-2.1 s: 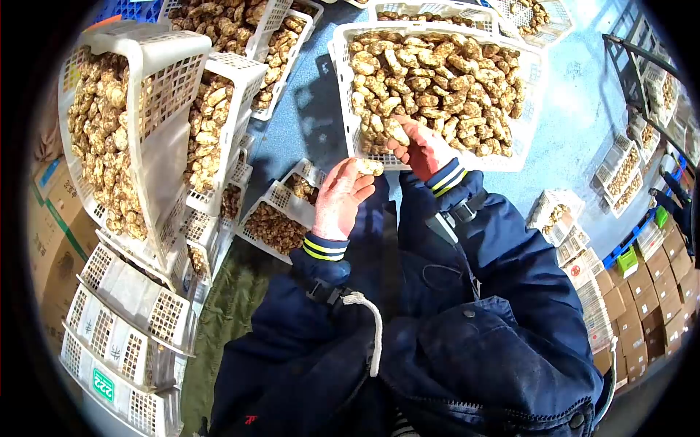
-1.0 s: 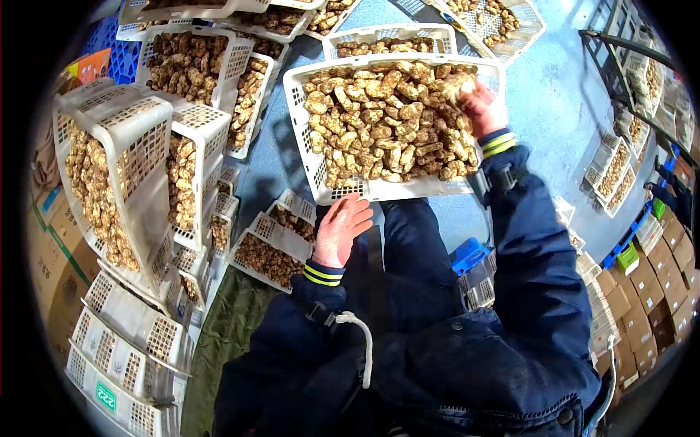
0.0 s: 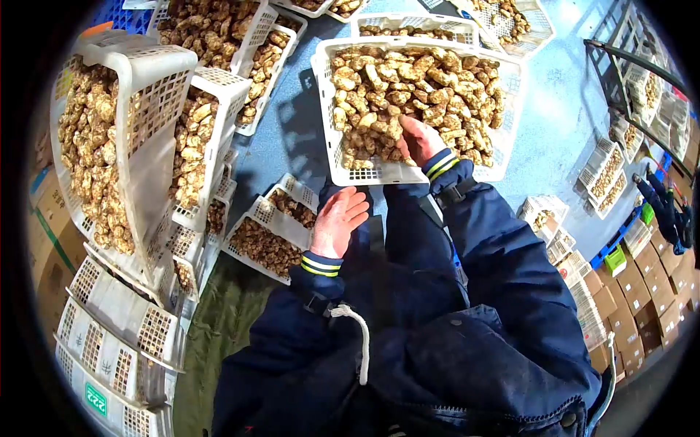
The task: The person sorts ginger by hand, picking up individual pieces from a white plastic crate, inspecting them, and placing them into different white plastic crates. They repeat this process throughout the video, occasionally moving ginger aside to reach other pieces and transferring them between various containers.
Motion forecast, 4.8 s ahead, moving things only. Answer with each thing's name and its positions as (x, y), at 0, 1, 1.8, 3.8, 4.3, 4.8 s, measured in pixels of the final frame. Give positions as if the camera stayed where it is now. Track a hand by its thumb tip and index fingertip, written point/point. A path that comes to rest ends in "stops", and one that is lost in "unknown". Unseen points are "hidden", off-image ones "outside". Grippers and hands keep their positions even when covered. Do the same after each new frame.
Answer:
left hand: (341, 194)/(354, 188) (334, 201)/(346, 193) (317, 205)/(332, 197) (340, 200)/(345, 189) (340, 199)/(349, 195) (327, 200)/(337, 194)
right hand: (401, 116)/(392, 121) (396, 123)/(395, 114) (394, 119)/(396, 103) (413, 136)/(408, 125) (384, 132)/(382, 118) (386, 140)/(371, 124)

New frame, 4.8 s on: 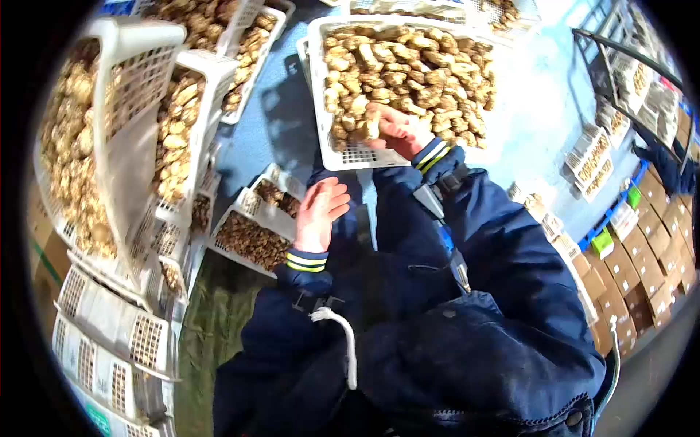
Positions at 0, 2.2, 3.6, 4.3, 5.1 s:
left hand: (324, 184)/(333, 177) (319, 188)/(331, 181) (316, 190)/(327, 183) (324, 187)/(335, 180) (298, 188)/(311, 181)
right hand: (387, 118)/(368, 103) (373, 110)/(372, 106) (420, 129)/(408, 96) (442, 84)/(435, 77) (376, 144)/(365, 130)

